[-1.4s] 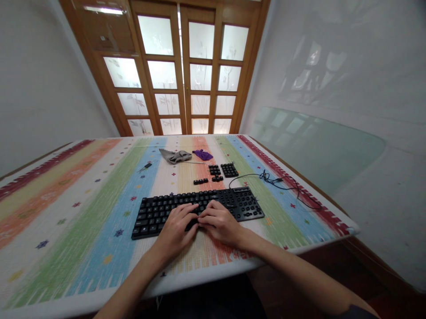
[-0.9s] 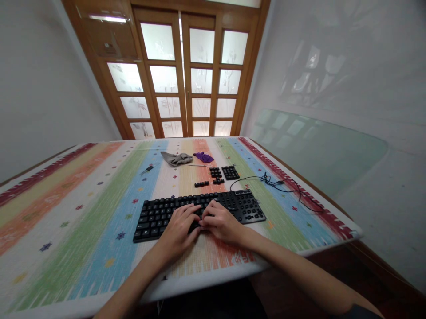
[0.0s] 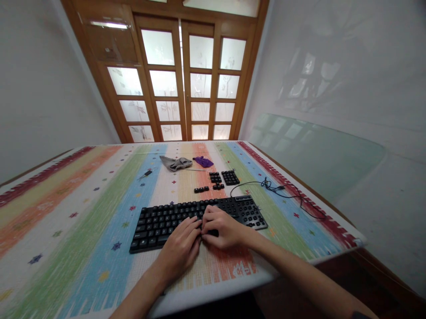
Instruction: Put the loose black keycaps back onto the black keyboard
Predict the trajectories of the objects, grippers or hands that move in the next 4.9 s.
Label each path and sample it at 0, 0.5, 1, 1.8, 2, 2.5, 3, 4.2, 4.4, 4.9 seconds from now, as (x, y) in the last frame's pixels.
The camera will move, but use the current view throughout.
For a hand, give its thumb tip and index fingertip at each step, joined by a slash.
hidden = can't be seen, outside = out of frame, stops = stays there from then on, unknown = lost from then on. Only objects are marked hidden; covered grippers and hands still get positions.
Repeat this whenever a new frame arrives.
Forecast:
black keycap: (196, 191) (196, 190) (196, 190) (210, 230) (210, 232) (208, 230) hidden hidden hidden hidden
black keycap: (201, 190) (201, 190) (201, 190) (201, 190) (201, 190) (201, 190) (201, 190) (206, 188) (214, 205) (214, 227)
left hand: (197, 238)/(205, 230) (200, 242)/(209, 225) (200, 243)/(209, 224) (198, 232)/(199, 207) (202, 239)/(204, 211) (204, 236)/(208, 222) (204, 236)/(211, 232) (205, 241)/(216, 227) (206, 238)/(214, 226) (211, 239)/(218, 227)
right hand: (202, 234)/(205, 238) (199, 192)/(196, 192) (199, 191)/(196, 191) (213, 231)/(212, 232) (213, 234)/(212, 234) (210, 233)/(209, 236) (212, 236)/(211, 240) (207, 190)/(206, 189) (215, 210)/(213, 206) (219, 232)/(215, 234)

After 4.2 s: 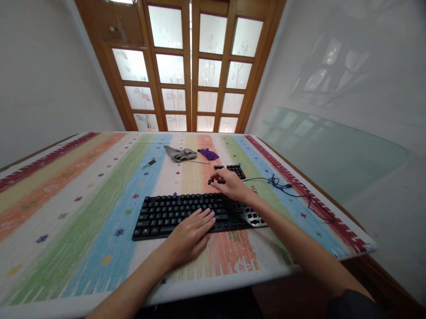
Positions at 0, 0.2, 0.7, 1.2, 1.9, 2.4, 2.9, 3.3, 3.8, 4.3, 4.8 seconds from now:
black keycap: (210, 182) (218, 200) (218, 222) (217, 222) (219, 220) hidden hidden hidden hidden hidden hidden
black keycap: (211, 182) (211, 182) (211, 182) (211, 182) (211, 182) (211, 182) (209, 181) (209, 180) (221, 205) (227, 224) (225, 224)
left hand: (208, 235)/(219, 222) (208, 232)/(217, 220) (214, 234)/(221, 222) (215, 229)/(221, 226) (214, 228)/(220, 224) (215, 228)/(221, 223) (212, 231)/(223, 223) (215, 235)/(223, 223) (221, 239)/(222, 223) (220, 241)/(224, 222) (217, 240)/(227, 225)
right hand: (212, 184)/(211, 182) (220, 204)/(218, 200) (222, 227)/(218, 228) (222, 227)/(217, 231) (221, 228)/(220, 232) (221, 214)/(220, 218) (210, 183)/(208, 182) (209, 184)/(206, 183) (222, 207)/(220, 205) (229, 225)/(227, 226) (226, 224)/(224, 228)

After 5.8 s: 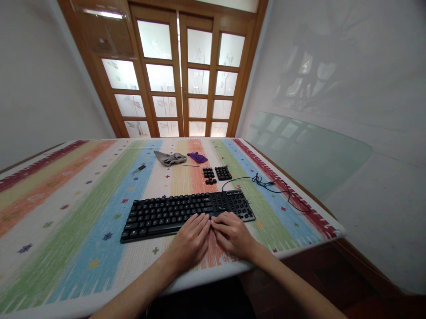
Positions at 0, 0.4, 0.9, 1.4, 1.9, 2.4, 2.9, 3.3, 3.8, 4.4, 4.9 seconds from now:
black keyboard: (189, 214) (189, 214) (187, 214) (180, 212) (177, 210) stops
left hand: (205, 237)/(214, 223) (212, 229)/(212, 207) (209, 232)/(204, 196) (199, 230)/(199, 193) (194, 226)/(196, 192) (202, 212)/(199, 193) stops
right hand: (216, 229)/(209, 227) (230, 222)/(226, 204) (235, 223)/(237, 194) (228, 224)/(231, 194) (227, 215)/(227, 191) (221, 186)/(218, 185) (206, 171)/(205, 171) (203, 168)/(202, 169) (203, 168)/(201, 170) (203, 167)/(201, 168) (202, 174)/(199, 173)

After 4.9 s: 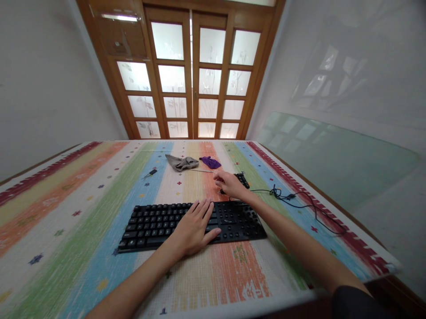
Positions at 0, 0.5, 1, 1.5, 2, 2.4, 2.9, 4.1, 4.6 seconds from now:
black keycap: (216, 179) (221, 199) (219, 203) stops
left hand: (221, 232)/(216, 205) (220, 232)/(215, 205) (221, 230)/(215, 205) (221, 221)/(220, 204) stops
right hand: (217, 183)/(213, 181) (223, 201)/(219, 201) (221, 204)/(218, 205) (219, 203)/(216, 204) (221, 203)/(218, 200) (220, 204)/(217, 203) stops

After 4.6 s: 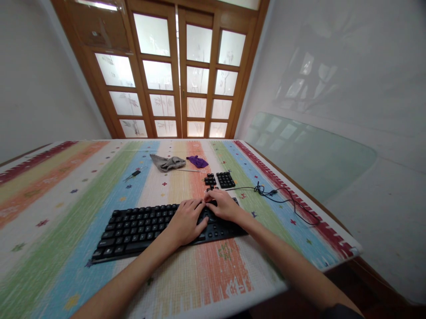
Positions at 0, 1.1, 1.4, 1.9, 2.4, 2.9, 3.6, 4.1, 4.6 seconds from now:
black keycap: hidden (209, 173) (208, 173) (207, 171) (204, 169) (208, 192) (207, 198) (208, 200) hidden
right hand: (207, 204)/(205, 203) (210, 175)/(207, 176) (210, 175)/(207, 176) (207, 175)/(205, 172) (206, 174)/(202, 169) (212, 197)/(209, 192) (211, 202)/(205, 202) (211, 203)/(205, 203) (218, 180)/(212, 180)

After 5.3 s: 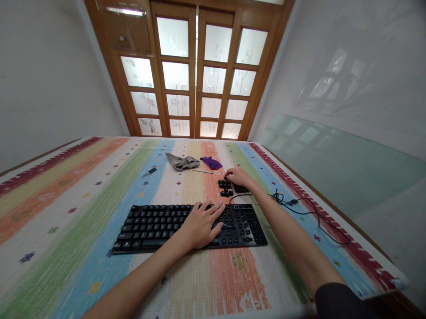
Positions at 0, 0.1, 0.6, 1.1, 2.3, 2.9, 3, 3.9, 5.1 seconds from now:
black keycap: (226, 176) (226, 176) (225, 175) (224, 179) (229, 203) (229, 204) (229, 204) (229, 205) hidden
right hand: (228, 177)/(224, 179) (228, 177)/(223, 179) (226, 178)/(222, 175) (224, 184)/(221, 177) (231, 206)/(232, 206) (230, 205)/(232, 204) (230, 205)/(232, 204) (230, 208)/(230, 214) (221, 181)/(219, 183)

